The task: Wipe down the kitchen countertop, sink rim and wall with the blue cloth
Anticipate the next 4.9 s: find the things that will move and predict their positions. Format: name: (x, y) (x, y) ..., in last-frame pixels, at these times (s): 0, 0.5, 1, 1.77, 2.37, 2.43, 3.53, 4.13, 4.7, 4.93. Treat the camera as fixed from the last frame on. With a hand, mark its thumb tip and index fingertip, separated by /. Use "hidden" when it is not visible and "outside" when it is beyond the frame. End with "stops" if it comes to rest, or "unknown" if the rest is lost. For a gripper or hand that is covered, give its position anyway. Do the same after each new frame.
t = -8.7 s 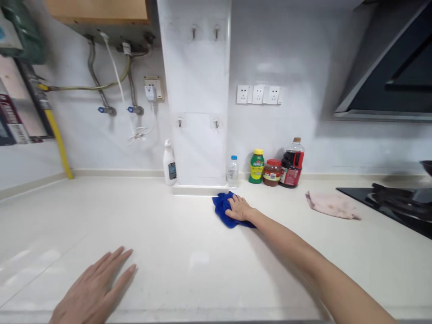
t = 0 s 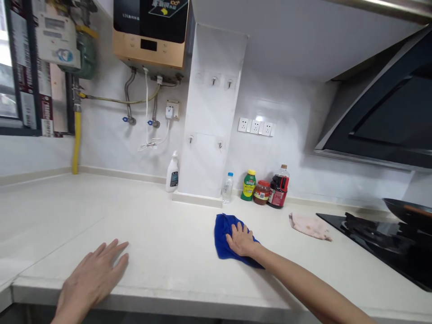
blue cloth: (234, 239) (199, 226) (178, 220) (141, 250) (176, 276) (183, 276) (140, 249) (66, 263) outside outside
left hand: (120, 254)/(121, 243) (122, 253)/(120, 246) (123, 255)/(123, 247) (123, 243)/(115, 232) (65, 298)/(51, 277) outside unknown
right hand: (226, 235)/(233, 225) (193, 221)/(200, 213) (169, 216)/(175, 209) (128, 255)/(132, 235) (165, 288)/(156, 265) (170, 289)/(159, 266) (122, 247)/(136, 235) (34, 269)/(62, 249) outside unknown

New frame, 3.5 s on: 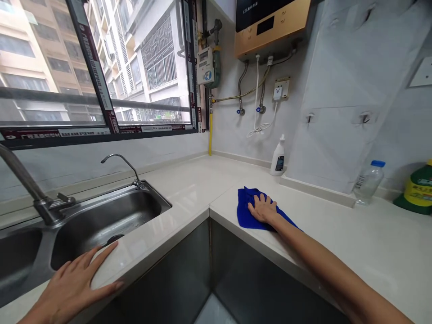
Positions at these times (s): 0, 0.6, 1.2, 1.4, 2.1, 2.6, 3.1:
blue cloth: (259, 210) (221, 201) (179, 217) (172, 231) (176, 224) (197, 210) (221, 208)
left hand: (113, 274)/(111, 244) (119, 283)/(113, 246) unknown
right hand: (249, 203)/(254, 198) (212, 198)/(218, 193) (168, 219)/(175, 206) (157, 233)/(163, 216) (165, 216)/(169, 206) (191, 204)/(197, 195) (217, 203)/(222, 194)

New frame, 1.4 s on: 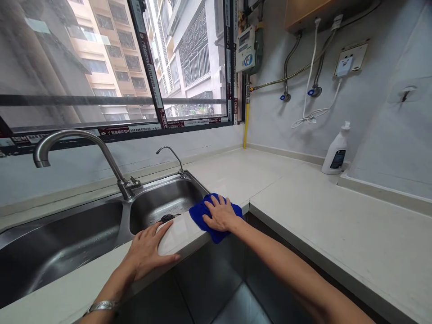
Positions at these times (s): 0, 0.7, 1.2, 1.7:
blue cloth: (215, 217) (217, 211) (236, 201) (262, 202)
left hand: (176, 253)/(170, 221) (176, 253)/(170, 221) (175, 245)/(171, 219) (180, 240)/(173, 218)
right hand: (203, 217)/(206, 203) (208, 202)/(210, 194) (231, 194)/(235, 187) (258, 196)/(262, 188)

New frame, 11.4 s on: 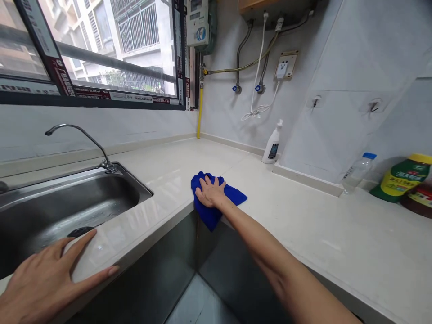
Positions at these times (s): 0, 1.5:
blue cloth: (214, 198) (160, 220)
left hand: (108, 260)/(92, 230) (108, 260)/(83, 227)
right hand: (196, 189)/(201, 180) (133, 213)/(141, 197)

